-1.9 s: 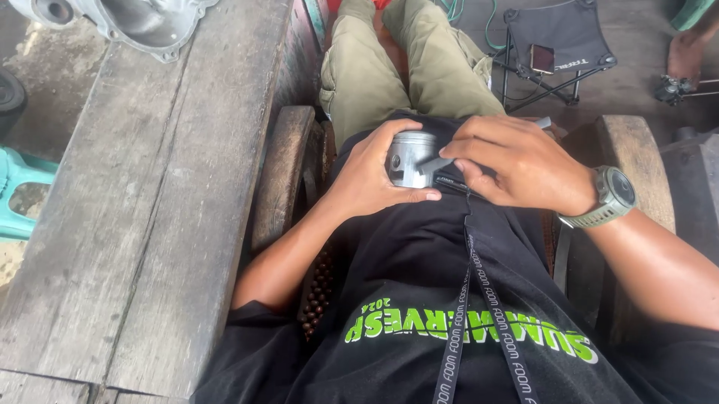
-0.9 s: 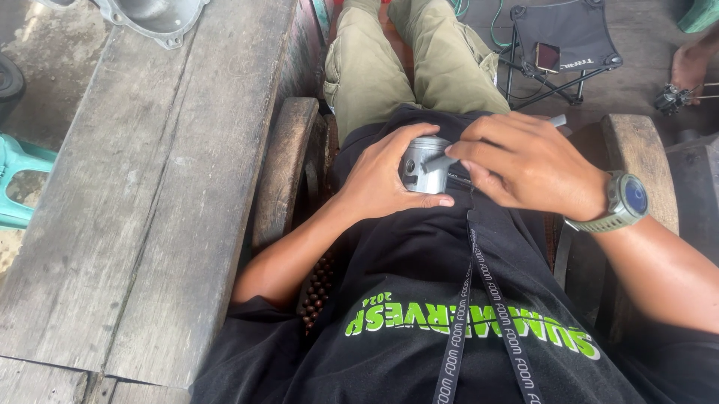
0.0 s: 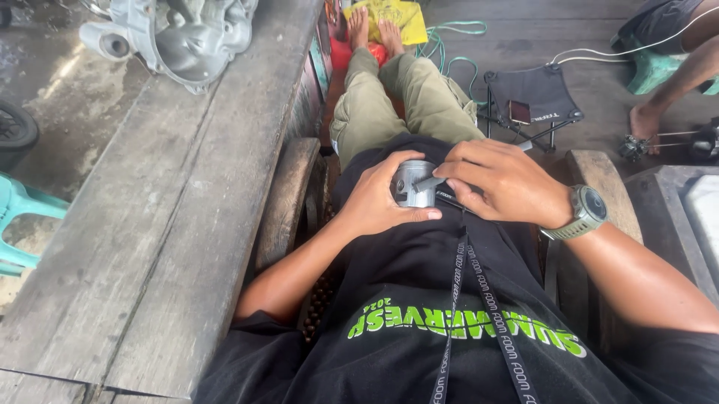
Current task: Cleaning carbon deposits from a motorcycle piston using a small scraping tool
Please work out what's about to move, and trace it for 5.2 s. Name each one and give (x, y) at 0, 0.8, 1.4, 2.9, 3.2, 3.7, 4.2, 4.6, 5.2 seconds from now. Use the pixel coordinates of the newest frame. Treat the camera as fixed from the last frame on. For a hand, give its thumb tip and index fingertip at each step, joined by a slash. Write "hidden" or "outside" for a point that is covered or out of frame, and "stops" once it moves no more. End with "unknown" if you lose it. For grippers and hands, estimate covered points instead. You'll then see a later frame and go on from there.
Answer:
dark gray toothbrush: (431, 182) (431, 181) (619, 90) (434, 178) (434, 175) (434, 168) (426, 188) (425, 189) (428, 179)
right hand: (448, 179)/(440, 179) (445, 179)/(438, 177) (589, 103)/(585, 42) (446, 178)/(445, 170) (443, 175)/(444, 168) (446, 166)/(443, 161) (436, 185)/(430, 182) (437, 185)/(432, 182) (441, 176)/(437, 173)

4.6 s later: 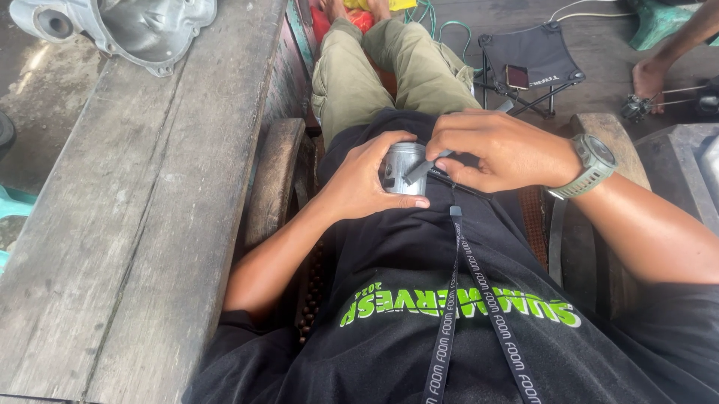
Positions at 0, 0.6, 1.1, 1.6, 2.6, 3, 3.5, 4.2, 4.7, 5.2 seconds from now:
dark gray toothbrush: (422, 168) (426, 156) (421, 168) (420, 174) (422, 166) (423, 163) (426, 159) (427, 160) (430, 156) (424, 170)

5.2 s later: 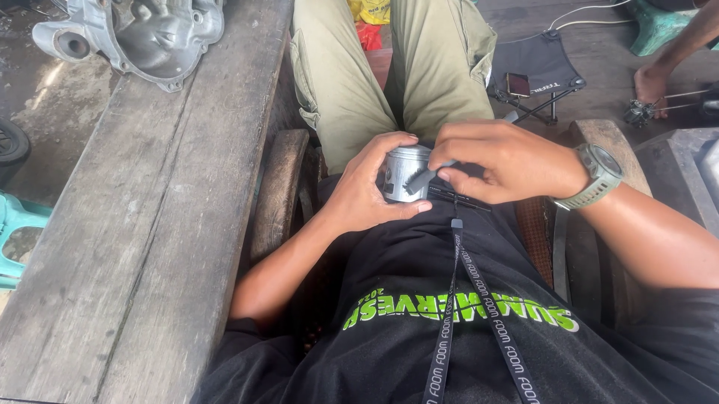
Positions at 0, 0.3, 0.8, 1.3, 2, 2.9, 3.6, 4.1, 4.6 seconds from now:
dark gray toothbrush: (425, 177) (426, 175) (434, 161) (429, 174) (431, 169) (432, 175) (432, 180) (432, 177) (437, 167)
right hand: (438, 173)/(429, 171) (441, 171)/(430, 167) (448, 157)/(439, 154) (442, 170)/(431, 166) (443, 167)/(435, 163) (443, 171)/(436, 166) (441, 176)/(436, 172) (443, 172)/(438, 169) (445, 161)/(443, 158)

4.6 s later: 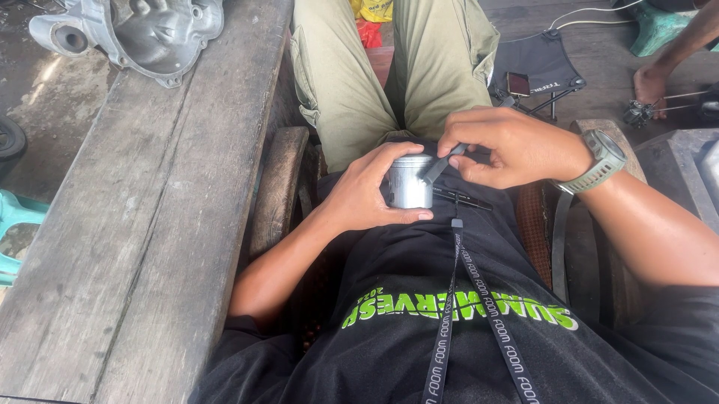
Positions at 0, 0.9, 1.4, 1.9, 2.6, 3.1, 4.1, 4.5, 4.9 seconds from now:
silver metal piston: (410, 182) (410, 182) (410, 182) (410, 183) (410, 183) (408, 180) (408, 177) (406, 170) (411, 154)
dark gray toothbrush: (438, 166) (437, 171) (432, 179) (437, 168) (432, 178) (434, 170) (433, 162) (430, 154) (432, 145)
left hand: (430, 218)/(423, 145) (430, 217)/(422, 147) (431, 219)/(422, 147) (430, 217)/(422, 147) (430, 218)/(422, 147) (430, 216)/(421, 144) (429, 210)/(418, 140) (429, 202)/(413, 132) (431, 187)/(411, 115)
right hand: (447, 160)/(445, 157) (445, 167)/(442, 164) (443, 174)/(439, 172) (445, 164)/(444, 163) (444, 173)/(438, 172) (446, 166)/(440, 165) (445, 159)/(444, 156) (443, 152)/(436, 148) (445, 143)/(439, 138)

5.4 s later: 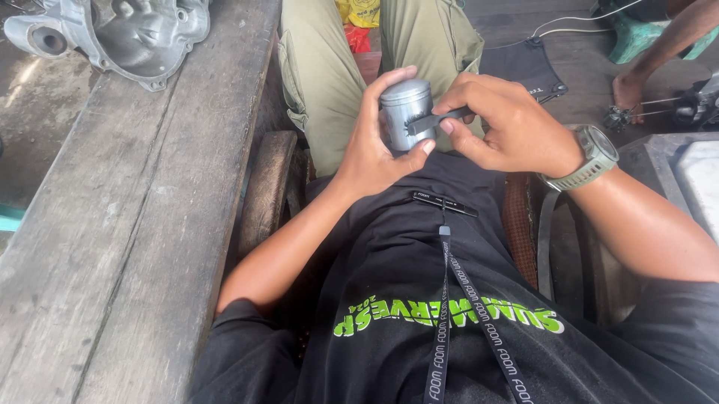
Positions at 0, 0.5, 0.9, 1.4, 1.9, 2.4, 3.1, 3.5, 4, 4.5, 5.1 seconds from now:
silver metal piston: (407, 116) (394, 140) (392, 146) (394, 160) (399, 166) (410, 176) (406, 174) stops
dark gray toothbrush: (429, 121) (421, 130) (420, 139) (421, 165) (435, 176) (431, 170) (429, 179) (427, 185) (422, 195) stops
left hand: (433, 145)/(406, 74) (409, 168)/(383, 93) (403, 170)/(384, 97) (395, 173)/(387, 109) (408, 192)/(400, 119) (425, 204)/(408, 134) (419, 200)/(407, 138) stops
right hand: (445, 125)/(441, 111) (435, 128)/(429, 122) (432, 136)/(426, 129) (437, 162)/(425, 152) (452, 171)/(436, 159) (446, 169)/(427, 157) (441, 179)/(431, 167) (438, 183)/(428, 173) (435, 191)/(418, 185) (437, 190)/(419, 187) (438, 185)/(417, 182)

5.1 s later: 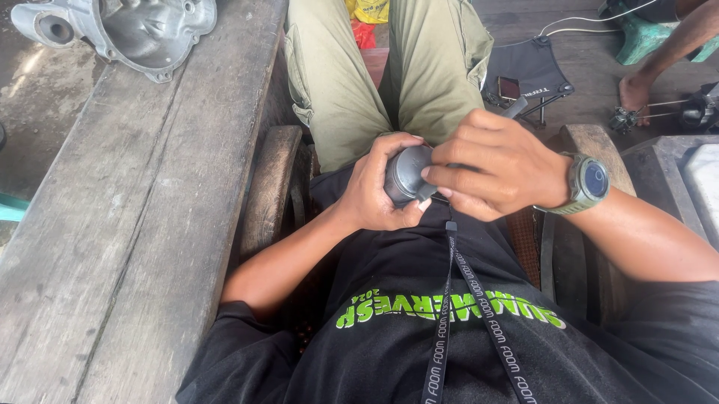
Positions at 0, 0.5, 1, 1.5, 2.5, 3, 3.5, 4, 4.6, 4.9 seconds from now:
dark gray toothbrush: (427, 191) (427, 188) (429, 174) (427, 170) (424, 186) (424, 185) (427, 176) (427, 169) (422, 195) (427, 174)
right hand: (446, 183)/(425, 180) (445, 179)/(425, 178) (446, 169)/(430, 165) (446, 164)/(428, 160) (448, 174)/(423, 176) (447, 172)/(425, 175) (448, 168)/(428, 167) (450, 160)/(430, 159) (449, 182)/(421, 185) (448, 165)/(427, 164)

